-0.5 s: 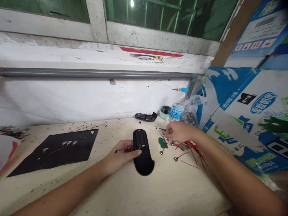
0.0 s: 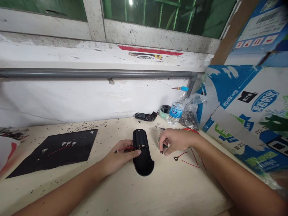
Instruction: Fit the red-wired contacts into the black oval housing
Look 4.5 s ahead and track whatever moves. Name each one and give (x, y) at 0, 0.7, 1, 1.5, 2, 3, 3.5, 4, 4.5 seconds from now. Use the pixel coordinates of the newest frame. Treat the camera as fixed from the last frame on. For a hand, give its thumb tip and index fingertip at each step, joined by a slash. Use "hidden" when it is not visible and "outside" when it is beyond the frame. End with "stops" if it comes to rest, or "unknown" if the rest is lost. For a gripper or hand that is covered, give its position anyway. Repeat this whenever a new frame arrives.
black oval housing: (143, 152) (143, 153) (141, 147) (138, 142) (138, 141) (135, 137) (136, 139) stops
metal contact with red wire: (162, 152) (157, 151) (157, 151) (150, 145) hidden hidden (151, 141) stops
left hand: (142, 151)/(144, 149) (143, 151)/(144, 151) (139, 146)/(137, 145) (135, 141)/(132, 134) (110, 137)/(111, 126) (137, 151)/(140, 148) (130, 148)/(136, 141) (127, 145)/(134, 139) (122, 137)/(128, 135)
right hand: (167, 157)/(162, 152) (161, 151)/(161, 148) (164, 151)/(162, 152) (152, 145)/(151, 146) (152, 146)/(150, 150) (149, 140)/(151, 143) (154, 138)/(156, 140) (156, 145)/(154, 147) (160, 142)/(162, 147)

